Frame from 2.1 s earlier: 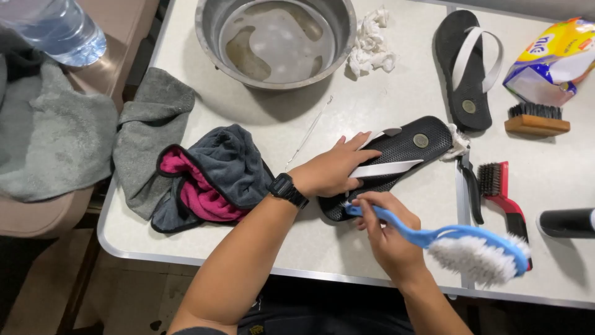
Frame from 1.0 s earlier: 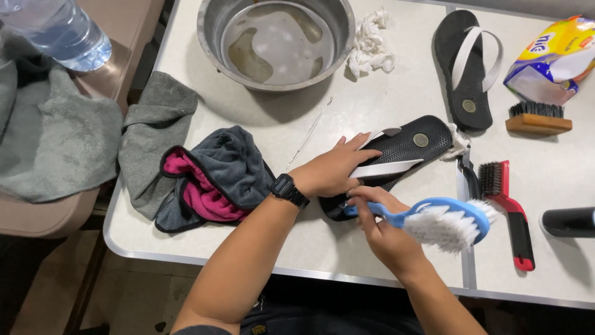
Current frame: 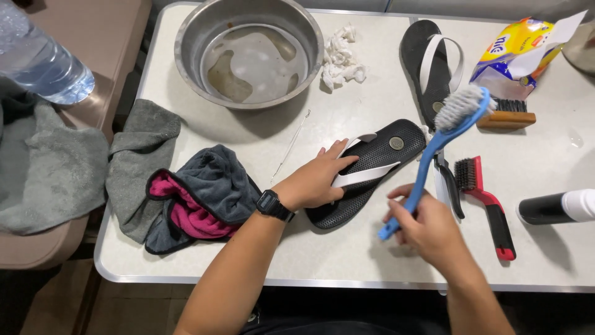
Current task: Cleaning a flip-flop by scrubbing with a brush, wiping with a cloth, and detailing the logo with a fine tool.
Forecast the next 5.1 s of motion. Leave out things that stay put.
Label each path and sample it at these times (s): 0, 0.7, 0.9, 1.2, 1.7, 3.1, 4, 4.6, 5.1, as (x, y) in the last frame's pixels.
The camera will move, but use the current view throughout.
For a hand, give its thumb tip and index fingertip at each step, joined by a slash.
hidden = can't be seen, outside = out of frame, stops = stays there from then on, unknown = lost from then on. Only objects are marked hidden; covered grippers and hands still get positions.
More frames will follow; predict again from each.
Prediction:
black flip-flop with white straps: (367, 173) (356, 169) (356, 168) (356, 166) (353, 167) stops
blue long-handled brush with white bristles: (429, 156) (417, 195) stops
small crumpled tissue wad: (429, 142) (430, 139) (442, 125) (392, 170) (315, 240) hidden (433, 153) stops
yellow and blue tissue pack: (514, 56) (514, 56) (514, 56) (514, 56) (514, 56) (514, 56) (481, 30) (522, 48) (517, 66)
large white tissue sheet: hidden hidden hidden hidden hidden hidden (520, 24) (572, 13) outside
left hand: (340, 190)/(354, 157) (363, 188)/(331, 157) (362, 183)/(366, 154) (353, 165)/(360, 146) (355, 163)/(360, 145) (345, 222)/(367, 153) (359, 180)/(366, 155) (357, 182)/(365, 157) (359, 181)/(360, 159)
right hand: (390, 203)/(388, 200) (434, 147)/(435, 140) (458, 132)/(458, 129) (366, 175)/(361, 172) (329, 251)/(318, 246) (390, 122)/(387, 118) (541, 31)/(550, 18) outside outside

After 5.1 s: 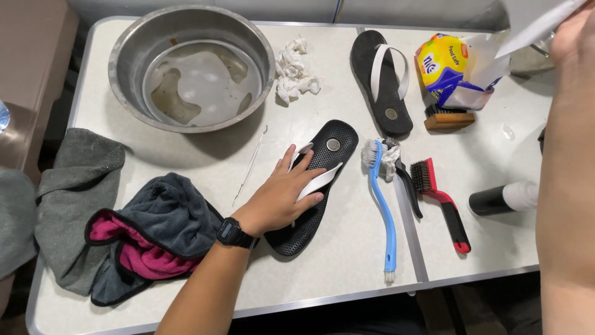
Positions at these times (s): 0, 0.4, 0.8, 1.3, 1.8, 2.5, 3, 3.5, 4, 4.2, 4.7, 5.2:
large white tissue sheet: (537, 23) (340, 186) (334, 204) (343, 199) (335, 208) (331, 214) (304, 240) (321, 226) (337, 192) (317, 229) (337, 203) (328, 230)
left hand: (323, 197)/(322, 173) (312, 192)/(323, 169) (319, 190)/(319, 160) (325, 192)/(322, 167) (323, 185)/(319, 156) (324, 188)/(324, 161) (324, 191)/(326, 164) (323, 188)/(323, 162) (320, 185)/(322, 168) (320, 186)/(322, 166) stops
right hand: outside (345, 224)/(327, 192) (302, 280)/(305, 217) (308, 249)/(314, 200) (298, 282)/(306, 215) (343, 219)/(339, 211) (297, 269)/(297, 222) (313, 246)/(312, 207) (319, 217)/(327, 185) (306, 256)/(304, 216) (350, 218)/(337, 213) (344, 234)/(320, 226)

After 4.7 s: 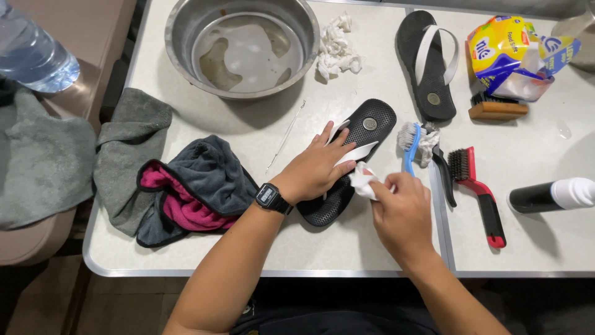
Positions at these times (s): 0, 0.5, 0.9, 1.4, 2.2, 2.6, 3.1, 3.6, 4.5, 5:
blue long-handled brush with white bristles: (409, 167) (409, 167) (409, 167) (409, 167) (397, 187) (417, 164) (454, 142) (415, 37) (465, 160) (420, 180)
small crumpled tissue wad: (428, 145) (428, 145) (428, 145) (428, 145) (428, 145) (428, 145) (428, 145) (397, 88) (333, 70) (333, 70)
large white tissue sheet: (364, 182) (353, 208) (352, 191) (335, 225) (379, 211) (398, 188) (396, 208) (396, 208) (428, 170) (433, 190)
left hand: (356, 162)/(354, 145) (355, 162)/(355, 144) (355, 162)/(355, 144) (353, 164)/(356, 144) (350, 172)/(359, 145) (344, 191)/(350, 165) (346, 193)/(354, 157) (347, 193)/(355, 158) (367, 174)/(353, 144) (355, 170)/(358, 152)
right hand: (378, 197)/(365, 191) (370, 211)/(346, 201) (370, 196)/(347, 184) (353, 231)/(325, 213) (411, 213)/(426, 216) (437, 196)/(439, 197) (449, 170)/(439, 181) (410, 88)/(425, 93) (460, 188)/(431, 194) (379, 190)/(380, 183)

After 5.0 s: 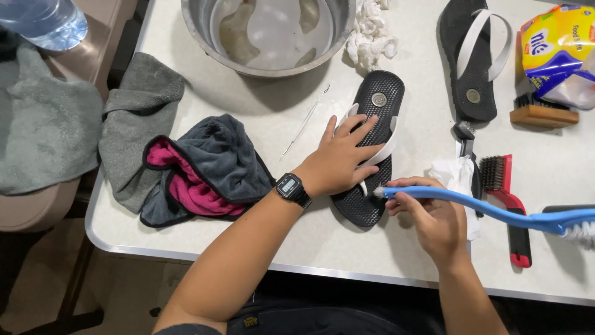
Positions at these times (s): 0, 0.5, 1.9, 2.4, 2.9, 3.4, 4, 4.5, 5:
black flip-flop with white straps: (369, 149) (369, 147) (371, 148) (370, 151) (355, 166) (370, 180) (362, 219) (356, 219) (354, 222)
blue long-handled brush with white bristles: (497, 213) (463, 237) (483, 210) (519, 190) (566, 208) (586, 215) (563, 206) (534, 182) (494, 206)
left hand: (377, 168)/(382, 149) (376, 166)/(386, 148) (385, 170)/(384, 155) (355, 172)/(371, 156) (374, 183)/(369, 171) (398, 181)/(390, 180) (408, 215)/(408, 218) (388, 224)/(375, 210) (377, 200)/(383, 188)
right hand: (402, 193)/(404, 186) (379, 181)/(374, 185) (385, 180)/(379, 189) (422, 173)/(410, 183) (467, 166)/(446, 174) (488, 168)/(465, 173) (497, 164)/(479, 166) (444, 190)/(432, 196) (427, 194)/(420, 205)

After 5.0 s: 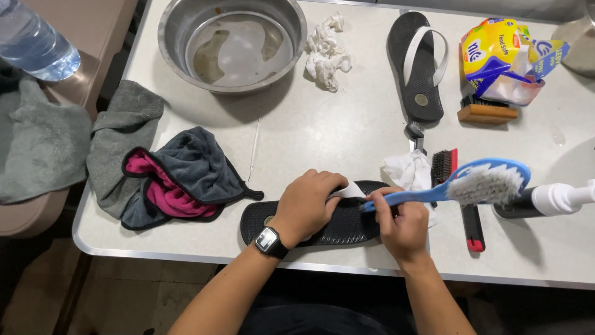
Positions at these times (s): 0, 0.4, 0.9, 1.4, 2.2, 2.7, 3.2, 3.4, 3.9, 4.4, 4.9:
blue long-handled brush with white bristles: (437, 194) (428, 205) (410, 210) (423, 202) (445, 179) (428, 195) (433, 173) (424, 150) (453, 168) (458, 174) (410, 149)
left hand: (339, 197)/(345, 186) (337, 198)/(343, 188) (336, 198)/(342, 188) (336, 199)/(342, 189) (340, 206)/(336, 202) stops
right hand: (380, 188)/(376, 199) (376, 190)/(373, 199) (379, 185)/(377, 191) (377, 188)/(377, 195) (378, 189)/(373, 198) (382, 184)/(379, 193) (383, 181)/(380, 191) (380, 175)/(379, 188) (386, 176)/(381, 185) (388, 177)/(383, 182) (375, 172)/(375, 176)

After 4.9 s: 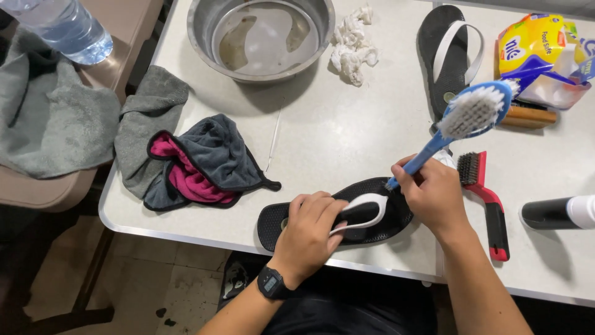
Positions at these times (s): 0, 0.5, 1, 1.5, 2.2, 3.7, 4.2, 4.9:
blue long-handled brush with white bristles: (435, 145) (412, 157) (442, 198) (423, 219) (440, 189) (444, 155) (437, 142) (453, 167)
left hand: (342, 222)/(345, 205) (365, 235)/(333, 224) (360, 228)/(335, 221) (358, 226)/(335, 222) (358, 224)/(335, 220) (358, 222)/(334, 221) (355, 218)/(335, 219) (356, 216)/(332, 218)
right hand: (396, 167)/(395, 172) (384, 173)/(386, 175) (369, 177)/(370, 181) (353, 178)/(350, 180) (354, 178)/(350, 181) (389, 174)/(387, 182) (396, 172)/(393, 182) (400, 164)/(396, 171)

